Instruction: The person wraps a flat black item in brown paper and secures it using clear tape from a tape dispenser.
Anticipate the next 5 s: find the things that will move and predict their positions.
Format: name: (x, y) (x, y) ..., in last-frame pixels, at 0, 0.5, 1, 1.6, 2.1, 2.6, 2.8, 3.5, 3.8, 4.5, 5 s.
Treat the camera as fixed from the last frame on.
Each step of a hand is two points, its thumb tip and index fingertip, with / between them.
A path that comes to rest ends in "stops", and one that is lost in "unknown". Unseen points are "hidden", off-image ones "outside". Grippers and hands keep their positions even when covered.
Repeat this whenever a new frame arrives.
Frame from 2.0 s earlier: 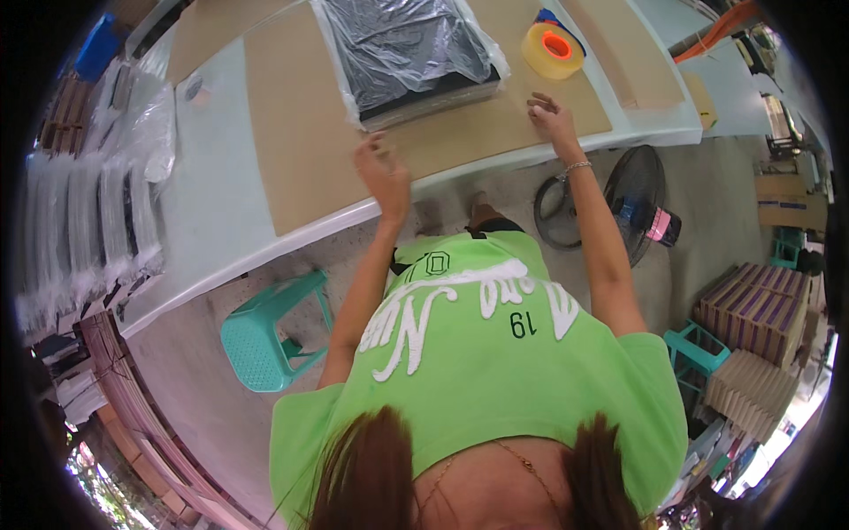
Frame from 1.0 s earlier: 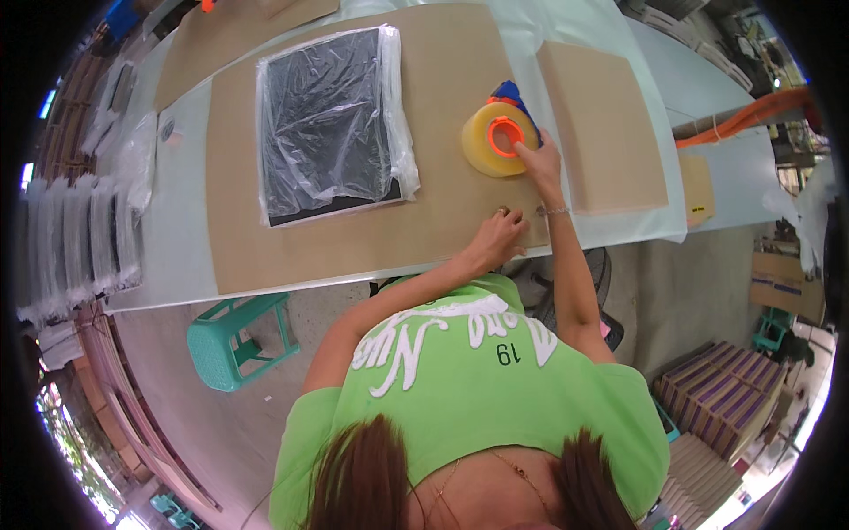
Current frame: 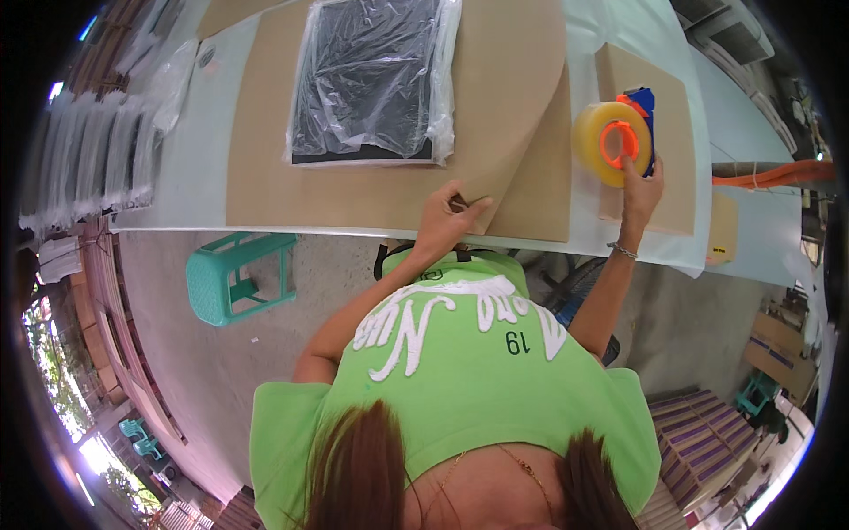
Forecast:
tape dispenser with clear tape roll: (617, 138) (558, 142) stops
brown wrapping paper sheet: (391, 113) (389, 113) (395, 105) (408, 115) (400, 122) (394, 123) (400, 123) (401, 128) (401, 130) stops
flat black item in plastic: (373, 79) (373, 79) (373, 79) (373, 79) (352, 81) (345, 80) (350, 81) (336, 75) (332, 73) (319, 82) (316, 86)
left hand: (489, 201)/(476, 202) (484, 223)/(463, 221) (448, 236)/(434, 222) (293, 113)/(294, 113) (345, 83)/(319, 62) (344, 86)/(320, 58) (350, 86)/(324, 64) (350, 88)/(331, 54) (349, 88)/(332, 56) (356, 59)/(326, 61) (364, 71)/(314, 59)
right hand: (625, 153)/(647, 148) (575, 123)/(608, 116) (502, 37)/(515, 25) (499, 52)/(521, 44) (391, 82)/(405, 77) (392, 80)/(402, 79) (392, 78)/(404, 78) (374, 76)/(384, 75) (370, 78)/(378, 76) (354, 95)/(374, 87) (359, 99)/(359, 93)

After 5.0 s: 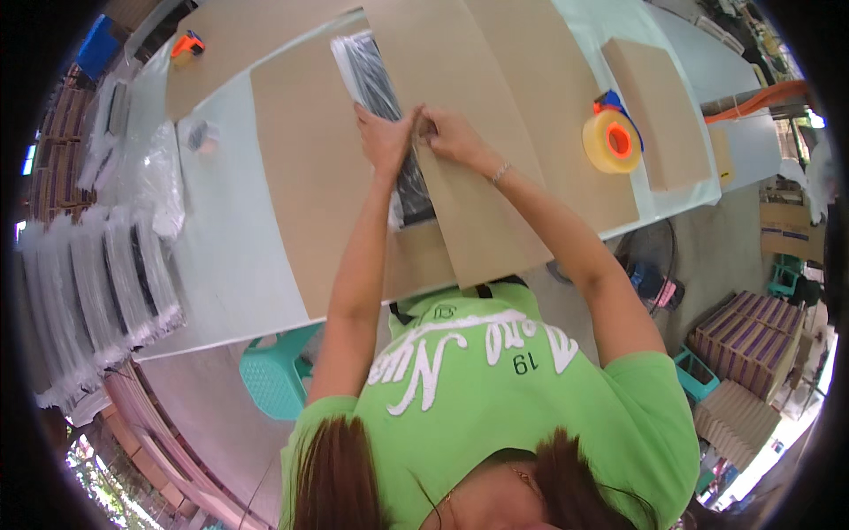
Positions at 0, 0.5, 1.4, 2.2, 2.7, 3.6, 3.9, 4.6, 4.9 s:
brown wrapping paper sheet: (431, 159) (436, 155) (436, 144) (433, 135) (428, 135) stops
flat black item in plastic: (395, 132) (382, 117) stops
left hand: (422, 108)/(349, 105) (427, 104)/(351, 101) (435, 96)/(360, 96) (430, 101)/(360, 97) (422, 110)/(353, 108) (415, 114)/(347, 112) stops
right hand: (430, 139)/(427, 132) (521, 114)/(523, 95) (527, 124)/(515, 113) (528, 123)/(519, 109) (525, 128)/(512, 113) (493, 70)/(483, 61) (476, 30)/(465, 26) (475, 25)/(464, 20) (495, 71)/(488, 61)

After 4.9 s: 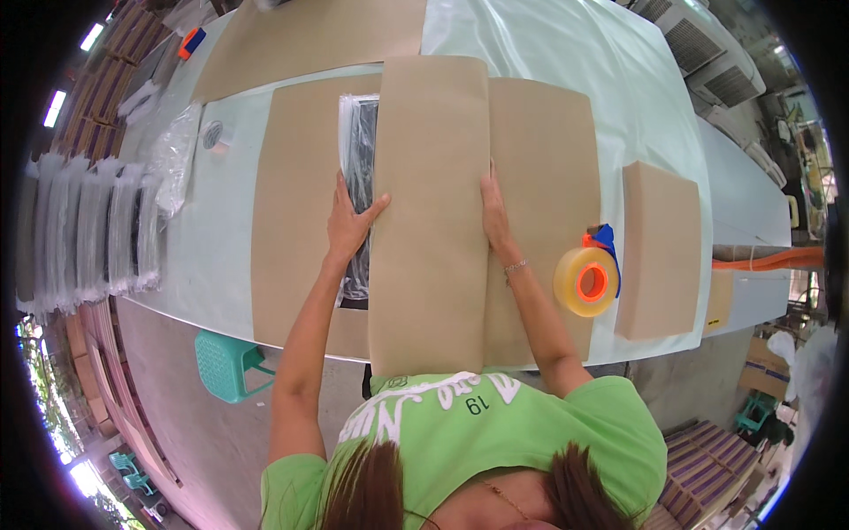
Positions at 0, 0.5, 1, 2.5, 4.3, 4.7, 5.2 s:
brown wrapping paper sheet: (398, 212) (398, 217) (397, 230) (397, 222) (402, 218) (391, 228) (383, 229)
left hand: (389, 199)/(338, 172) (386, 194)/(334, 167) (390, 191)/(338, 164) (394, 194)/(341, 167) (357, 175)/(342, 160) (287, 216)/(261, 214) (264, 206)/(265, 208)
right hand: (486, 171)/(490, 154) (483, 196)/(490, 179) (483, 293)/(493, 268) (473, 167)/(496, 143) (418, 177)/(413, 149) stops

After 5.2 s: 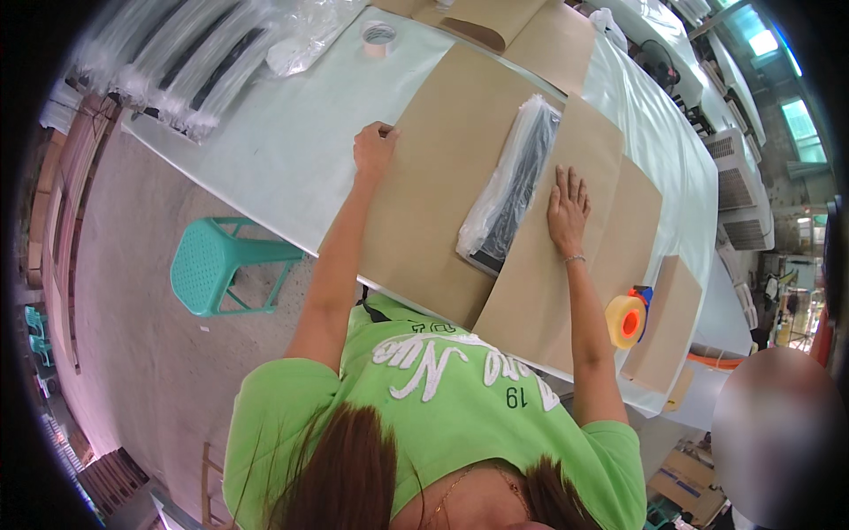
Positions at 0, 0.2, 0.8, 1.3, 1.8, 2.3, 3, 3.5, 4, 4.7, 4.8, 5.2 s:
brown wrapping paper sheet: (504, 212) (505, 210) (506, 209) (495, 201) (521, 226) (528, 232) (534, 226) (534, 229) (533, 228) (539, 216) (543, 214) (540, 197)
left hand: (398, 130)/(390, 132) (395, 130)/(384, 135) (422, 140)/(403, 109) (425, 118)/(406, 111) (571, 177)/(551, 179) (562, 188)/(543, 188) (517, 114)/(498, 109) (577, 188)/(559, 189) (575, 197)/(558, 205) (576, 201)/(560, 213) stops

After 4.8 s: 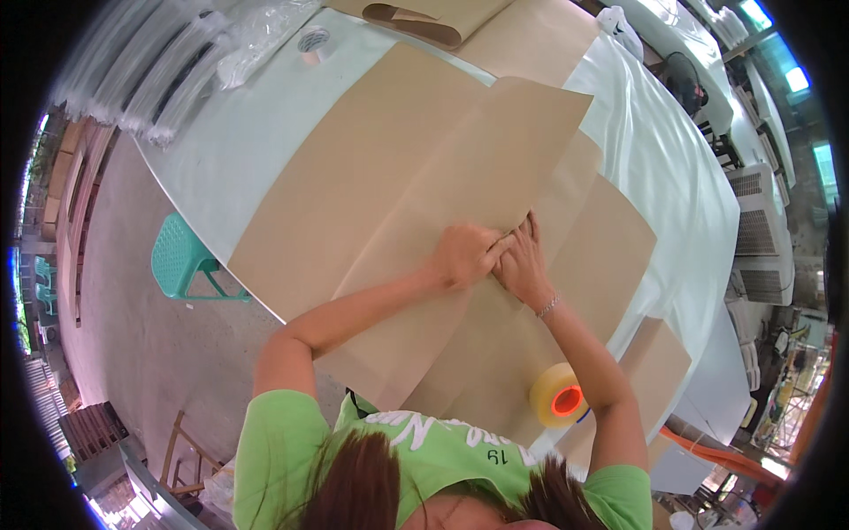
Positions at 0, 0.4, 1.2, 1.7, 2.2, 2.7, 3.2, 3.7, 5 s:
brown wrapping paper sheet: (464, 252) (462, 230) (468, 230) (469, 240) (462, 246) (467, 246) (465, 250) (454, 247) (454, 254)
left hand: (509, 240)/(492, 254) (507, 243)/(493, 255) (505, 240)/(488, 249) (509, 241)/(495, 252) (511, 238)/(494, 249) (489, 206)/(470, 225) (454, 185)/(448, 186) (380, 244)/(388, 218) (371, 282)/(376, 251)
right hand: (491, 243)/(491, 211) (488, 250)/(486, 217) (504, 181)/(515, 154) (505, 235)/(515, 198) (512, 230)/(519, 205) (483, 241)/(501, 245) (492, 240)/(506, 246) (494, 247)/(508, 254) (501, 245)/(520, 245)

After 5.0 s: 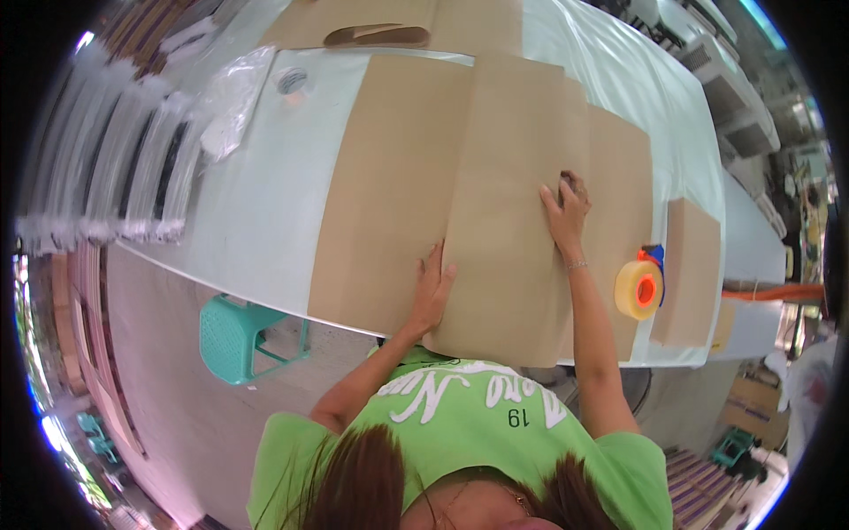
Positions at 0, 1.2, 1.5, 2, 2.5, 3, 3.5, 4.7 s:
left hand: (455, 265)/(441, 239) (457, 295)/(440, 258) (433, 298)/(431, 275) (525, 190)/(533, 160) (518, 191)/(536, 172) (521, 193)/(538, 174) (533, 193)/(549, 174) (512, 180)/(525, 161)
right hand: (544, 190)/(555, 184) (545, 186)/(558, 179) (546, 186)/(558, 182) (542, 185)/(554, 177) (533, 196)/(549, 171) (540, 187)/(557, 165) (579, 167)/(588, 158) (657, 288)/(668, 273)

